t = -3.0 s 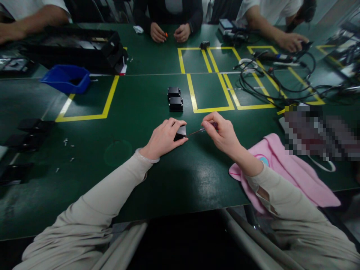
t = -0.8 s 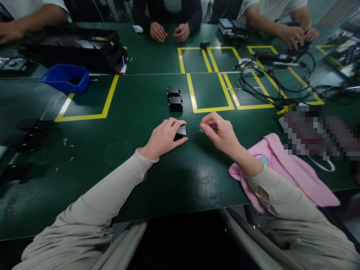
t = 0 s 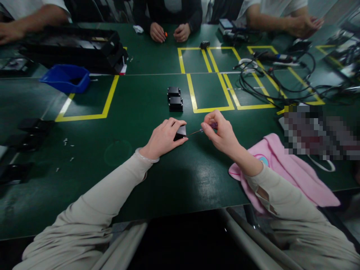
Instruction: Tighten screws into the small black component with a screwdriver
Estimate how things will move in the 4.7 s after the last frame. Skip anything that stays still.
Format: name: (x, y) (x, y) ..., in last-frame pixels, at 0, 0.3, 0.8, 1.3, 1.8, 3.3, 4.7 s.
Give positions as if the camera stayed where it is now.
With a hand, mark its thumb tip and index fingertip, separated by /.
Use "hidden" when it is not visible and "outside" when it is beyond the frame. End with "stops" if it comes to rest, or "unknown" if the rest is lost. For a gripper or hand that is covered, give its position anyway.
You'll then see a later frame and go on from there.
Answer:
small purple-handled screwdriver: (202, 130) (203, 130) (202, 129) (202, 130) (202, 131) (182, 114) (184, 117)
left hand: (186, 138)/(185, 124) (186, 138)/(185, 124) (186, 138)/(185, 124) (186, 138)/(186, 125) (186, 138)/(185, 124) (179, 135)/(176, 128) (176, 132)/(176, 131)
right hand: (201, 125)/(205, 125) (201, 124)/(204, 124) (200, 126)/(204, 124) (201, 124)/(203, 126) (201, 126)/(202, 125) (177, 114)/(176, 112) (181, 117)/(182, 118)

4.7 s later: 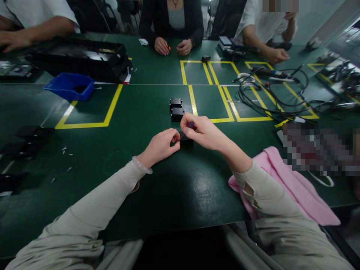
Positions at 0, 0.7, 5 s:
small purple-handled screwdriver: (187, 130) (189, 122) (185, 135)
right hand: (184, 130)/(185, 131) (194, 117)/(191, 120) (189, 140)/(181, 138)

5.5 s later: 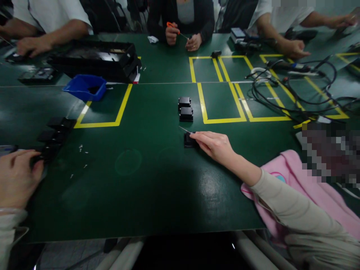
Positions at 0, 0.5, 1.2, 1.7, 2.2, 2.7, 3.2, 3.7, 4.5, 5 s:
small purple-handled screwdriver: (192, 134) (204, 120) (219, 130) (215, 134) (212, 135) (211, 134) (214, 135) (220, 137) stops
right hand: (197, 141)/(189, 138) (210, 125)/(202, 120) (218, 121)/(221, 130) (211, 126)/(214, 133) (208, 127)/(210, 133) (210, 132)/(208, 132) (212, 131)/(214, 134) (218, 132)/(223, 137) (219, 131)/(217, 127) (220, 131)/(219, 132)

